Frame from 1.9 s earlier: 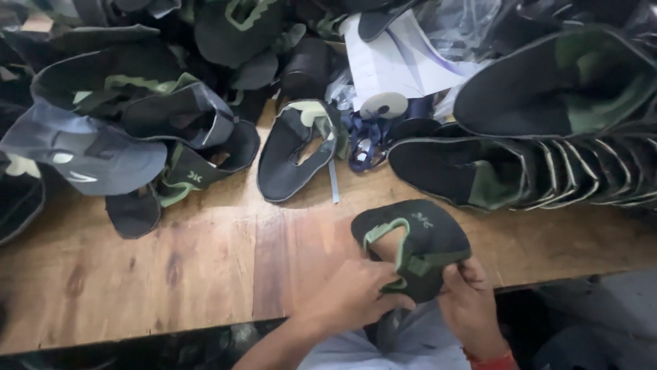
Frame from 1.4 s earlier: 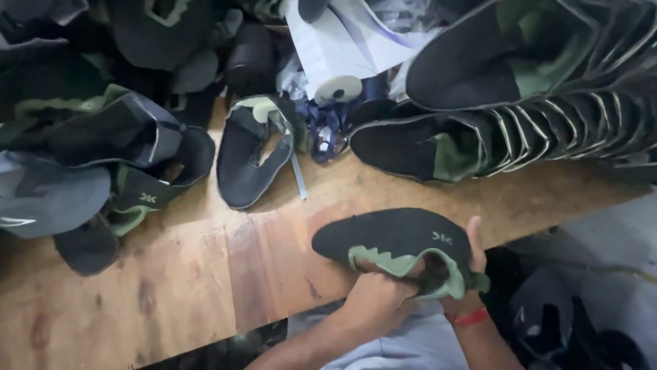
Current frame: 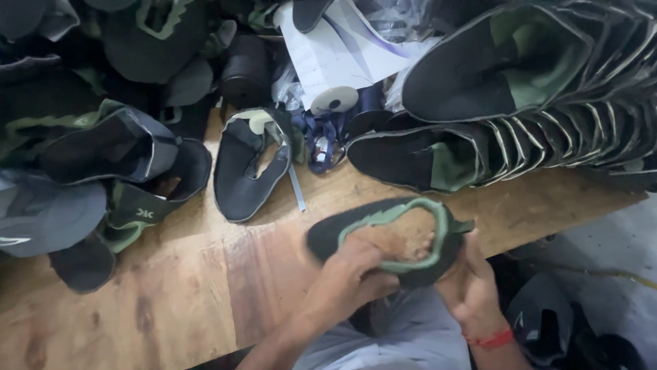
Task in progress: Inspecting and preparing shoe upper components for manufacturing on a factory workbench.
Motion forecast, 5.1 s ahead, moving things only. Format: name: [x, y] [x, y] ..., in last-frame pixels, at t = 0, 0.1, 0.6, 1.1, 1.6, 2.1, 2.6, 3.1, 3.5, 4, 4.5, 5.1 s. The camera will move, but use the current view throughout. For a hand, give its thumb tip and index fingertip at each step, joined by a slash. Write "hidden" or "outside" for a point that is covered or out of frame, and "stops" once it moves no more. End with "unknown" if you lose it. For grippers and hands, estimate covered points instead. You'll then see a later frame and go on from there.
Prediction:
black shoe upper with green lining: [388, 245] [428, 222] [386, 247] [390, 244] [392, 235] [399, 232] [395, 228] [396, 226] [392, 226] [391, 227] [386, 229] [393, 231]
left hand: [392, 280]/[393, 250] [366, 252]/[355, 224] [332, 244]/[339, 210] [354, 250]/[356, 243] [351, 252]/[349, 238] [356, 231]/[354, 216] [349, 228]/[356, 216] [354, 247]/[354, 236] [357, 248]/[359, 235] [352, 259]/[361, 237] [383, 263]/[365, 236] [374, 299]/[374, 257]
right hand: [468, 232]/[437, 232] [453, 240]/[440, 220] [374, 270]/[364, 249] [390, 260]/[377, 254] [380, 249]/[376, 241] [378, 234]/[374, 217] [359, 235]/[367, 210] [379, 235]/[376, 213] [380, 233]/[378, 216] [382, 236]/[380, 222] [389, 258]/[377, 248] [385, 252]/[375, 236]

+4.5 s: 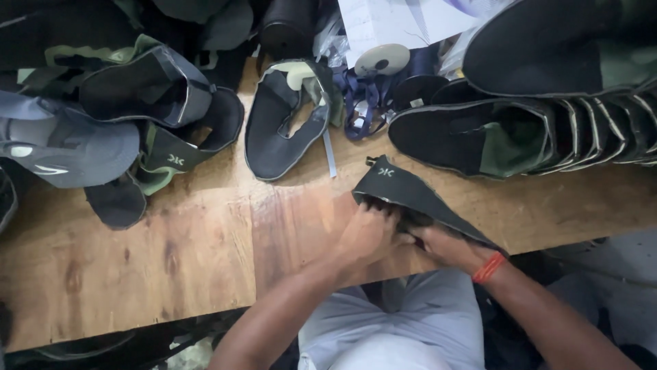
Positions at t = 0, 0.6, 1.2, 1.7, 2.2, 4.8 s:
black shoe upper with green lining: [419, 206] [425, 209] [421, 207] [424, 203] [478, 173] [476, 154]
left hand: [410, 241]/[394, 211] [397, 275]/[402, 233] [404, 279]/[397, 241] [403, 267]/[404, 240] [417, 214]/[403, 174] outside
right hand: [417, 236]/[405, 224] [411, 229]/[403, 212] [389, 230]/[379, 218] [435, 207]/[431, 182] [503, 184]/[504, 190] unknown

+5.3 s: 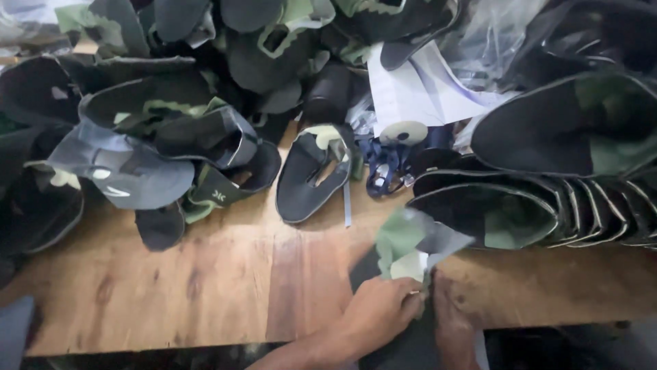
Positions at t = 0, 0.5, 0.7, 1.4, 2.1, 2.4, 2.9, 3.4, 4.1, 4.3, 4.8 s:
black shoe upper with green lining: [406, 275] [411, 316] [436, 300] [380, 250] [402, 228] [401, 243] [399, 252] [393, 251] [405, 232] [396, 248] [396, 251]
left hand: [423, 303]/[417, 302] [403, 267]/[397, 228] [363, 234]/[360, 204] [382, 273]/[387, 257] [383, 262]/[386, 249] [375, 286]/[379, 274] [374, 288]/[381, 274] [394, 299]/[388, 273] [397, 286]/[389, 258] [392, 278]/[389, 261] [398, 272]/[399, 252]
right hand: [439, 302]/[439, 273] [450, 307]/[446, 280] [476, 299]/[477, 269] [433, 283]/[432, 277] [413, 258]/[410, 243] [404, 267]/[401, 256] [397, 271]/[410, 267] [385, 281]/[383, 280] [398, 259]/[400, 250] [400, 267]/[397, 261] [393, 258]/[388, 245]

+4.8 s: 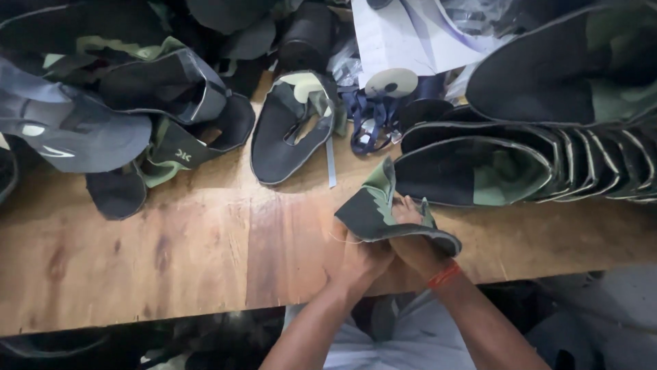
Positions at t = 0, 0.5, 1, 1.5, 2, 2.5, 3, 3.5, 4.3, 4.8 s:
black shoe upper with green lining: [390, 214] [396, 214] [374, 203] [385, 218] [386, 212] [393, 210] [393, 221] [394, 219] [388, 217] [396, 214]
left hand: [392, 235]/[394, 215] [396, 242]/[398, 226] [366, 215]/[376, 201] [370, 254]/[379, 238] [380, 218]/[379, 201] [387, 216]/[386, 207] [382, 230]/[382, 227] [386, 225]/[383, 223] [384, 222]/[384, 217] [366, 247]/[377, 231]
right hand: [386, 221]/[381, 208] [391, 229]/[386, 221] [398, 255]/[388, 237] [392, 246]/[386, 221] [398, 240]/[395, 225] [407, 242]/[402, 222] [399, 243]/[393, 225] stops

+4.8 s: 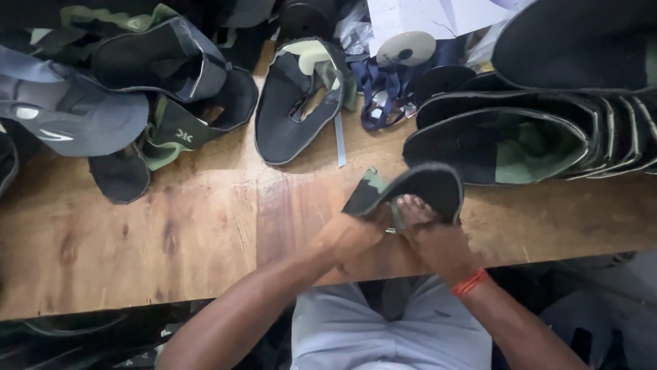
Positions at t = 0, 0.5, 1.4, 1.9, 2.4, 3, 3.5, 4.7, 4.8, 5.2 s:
black shoe upper with green lining: [404, 194] [412, 207] [406, 199] [414, 195] [351, 197] [364, 197] [363, 197] [366, 212] [363, 210] [364, 203]
left hand: [373, 228]/[384, 212] [398, 229]/[416, 205] [371, 257]/[366, 257] [426, 269]/[423, 267] [352, 209]/[362, 196] [374, 211]/[379, 187] [375, 205]/[380, 185] [360, 262]/[372, 214] [358, 260]/[372, 209] [361, 221]/[365, 198]
right hand: [410, 228]/[402, 202] [416, 244]/[407, 208] [420, 219]/[412, 202] [383, 229]/[382, 206] [393, 216]/[395, 209] [392, 210]/[388, 197] [395, 200]/[390, 184] [372, 248]/[384, 212] [374, 250]/[382, 214] [386, 251]/[381, 214]

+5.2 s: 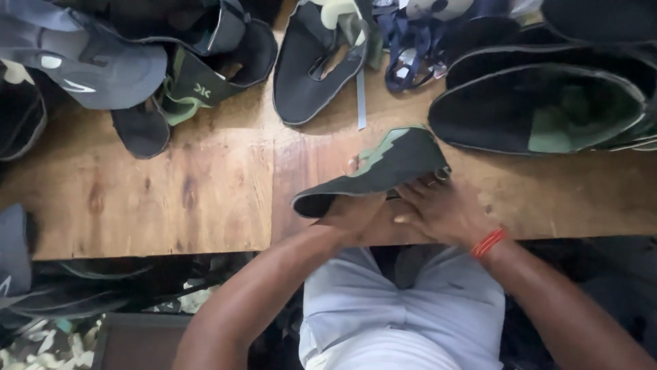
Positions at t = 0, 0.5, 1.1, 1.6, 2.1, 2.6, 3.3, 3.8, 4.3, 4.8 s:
black shoe upper with green lining: [380, 171] [381, 166] [375, 174] [405, 141] [428, 165] [428, 171] [436, 163] [438, 157] [433, 167] [429, 184]
left hand: [376, 189]/[382, 165] [380, 205]/[396, 184] [397, 233]/[395, 203] [394, 181]/[380, 142] [405, 196]/[396, 149] [392, 169]/[397, 150] [393, 165]/[405, 159] [398, 181]/[403, 169] [402, 213]/[399, 180] [414, 231]/[406, 183]
right hand: [400, 221]/[397, 183] [399, 196]/[403, 193] [404, 213]/[392, 197] [427, 175]/[423, 168] [421, 180]/[412, 167] [409, 182]/[407, 156] [397, 168]/[411, 144] [426, 160]/[422, 145] [430, 180]/[417, 153] [423, 231]/[407, 214]

